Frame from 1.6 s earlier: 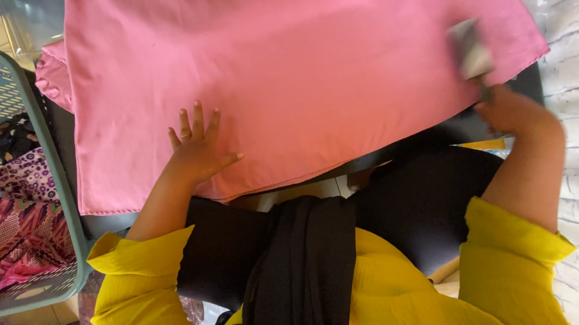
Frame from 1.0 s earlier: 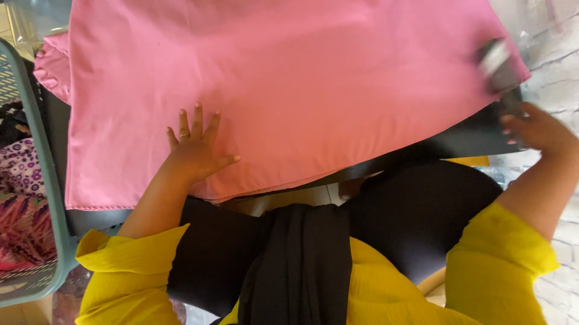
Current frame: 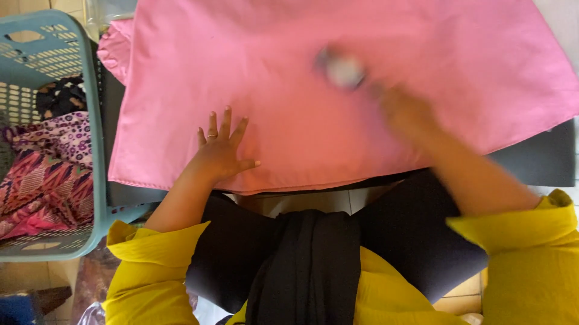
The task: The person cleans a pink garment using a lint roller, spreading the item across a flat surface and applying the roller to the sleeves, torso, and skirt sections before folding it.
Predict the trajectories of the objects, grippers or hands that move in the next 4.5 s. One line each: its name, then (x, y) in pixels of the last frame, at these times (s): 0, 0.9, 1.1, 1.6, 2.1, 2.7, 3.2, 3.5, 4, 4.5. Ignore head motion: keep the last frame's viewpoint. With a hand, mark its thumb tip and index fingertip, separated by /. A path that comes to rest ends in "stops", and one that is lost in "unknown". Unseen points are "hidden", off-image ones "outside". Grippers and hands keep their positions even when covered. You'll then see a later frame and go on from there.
pink long-sleeved dress: (335, 90) (324, 79) (328, 76) (338, 65) (333, 62) (341, 69) (331, 81) (330, 78) (329, 68) (329, 68)
lint roller with gray handle: (351, 75) (442, 21) (366, 57) (326, 109) (315, 124) (346, 123) (428, 109) (484, 82) (372, 147) (413, 145)
left hand: (258, 164)/(245, 118) (263, 171)/(264, 123) (266, 169)/(265, 123) (256, 166)/(243, 123) (248, 162)/(234, 123) (247, 166)/(231, 123) (253, 160)/(243, 117) (257, 161)/(249, 118) (267, 178)/(269, 138) (331, 269)/(352, 250)
right hand: (392, 106)/(384, 89) (439, 57)/(452, 50) (385, 97)/(395, 88) (369, 131)/(365, 117) (365, 140)/(366, 137) (381, 148)/(385, 139) (433, 146)/(442, 118) (461, 124)/(465, 120) (391, 167)/(394, 168) (411, 168)/(416, 165)

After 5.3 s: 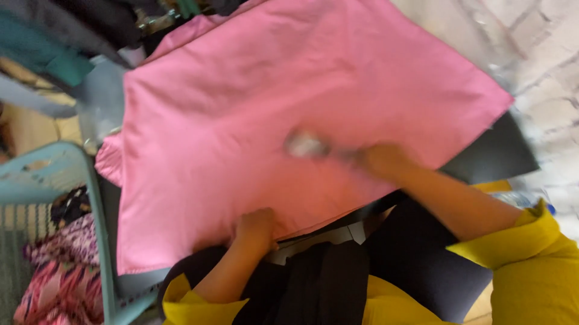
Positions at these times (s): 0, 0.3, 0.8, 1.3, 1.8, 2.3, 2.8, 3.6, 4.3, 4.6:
pink long-sleeved dress: (289, 117) (288, 117) (283, 131) (282, 140) (278, 127) (285, 120) (236, 150) (224, 171) (219, 181) (236, 176)
lint roller with gray handle: (322, 149) (270, 143) (277, 141) (353, 116) (416, 26) (369, 47) stops
left hand: (279, 245)/(270, 218) (271, 224)/(269, 221) (234, 236)/(226, 210) (208, 238)/(196, 214) (217, 240)/(207, 220) (225, 243)/(215, 219) (231, 208)/(219, 184) (254, 231)/(221, 182) (281, 209)/(257, 183) (248, 209)/(252, 202)
right hand: (361, 161)/(370, 160) (331, 162)/(342, 162) (350, 153)/(360, 156) (424, 128)/(432, 131) (460, 59)/(468, 50) (446, 65)/(442, 65) (296, 252)/(293, 252) (299, 241)/(287, 240) (258, 91)/(266, 81) (289, 117)/(283, 113)

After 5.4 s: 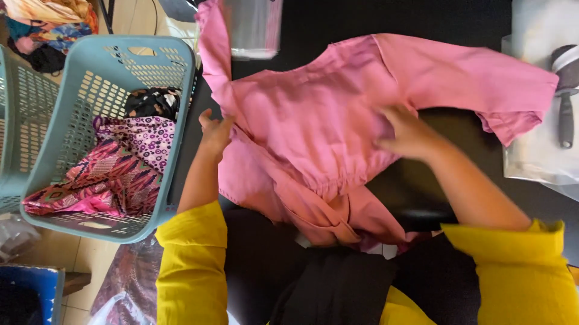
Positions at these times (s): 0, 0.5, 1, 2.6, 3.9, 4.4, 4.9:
pink long-sleeved dress: (317, 131) (337, 131) (322, 133) (326, 181) (317, 179) (307, 181) (306, 180)
left hand: (234, 117)/(212, 116) (287, 168)/(289, 151) (302, 200)/(305, 181) (231, 153)/(227, 152) (297, 184)/(298, 147) (272, 201)/(270, 147) (274, 199)/(270, 147)
right hand: (381, 139)/(377, 105) (404, 161)/(411, 140) (360, 150)/(369, 138) (462, 143)/(480, 125) (454, 126)/(468, 112) (441, 147)/(449, 118) (445, 134)/(443, 127)

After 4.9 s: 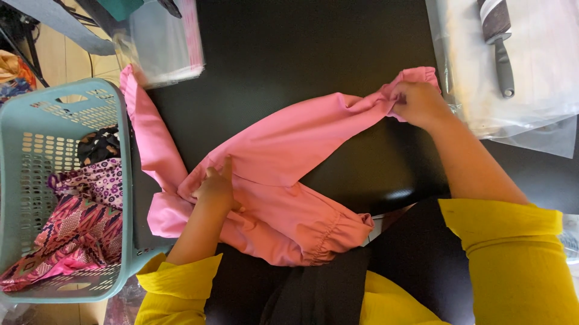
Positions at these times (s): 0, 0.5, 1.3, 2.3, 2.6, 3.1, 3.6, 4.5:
pink long-sleeved dress: (267, 185) (270, 184) (271, 193) stops
lint roller with gray handle: (498, 36) (498, 36) (319, 83) (367, 62) (264, 166) (271, 153) (299, 115) (304, 112)
left hand: (241, 211)/(224, 159) (249, 198)/(227, 158) (247, 193)/(228, 156) stops
right hand: (395, 102)/(392, 95) (407, 94)/(416, 66) (364, 137)/(365, 107) (377, 108)/(381, 91) (318, 176)/(308, 169) (327, 172)/(321, 157) (337, 149)/(342, 143) (337, 148)/(332, 138)

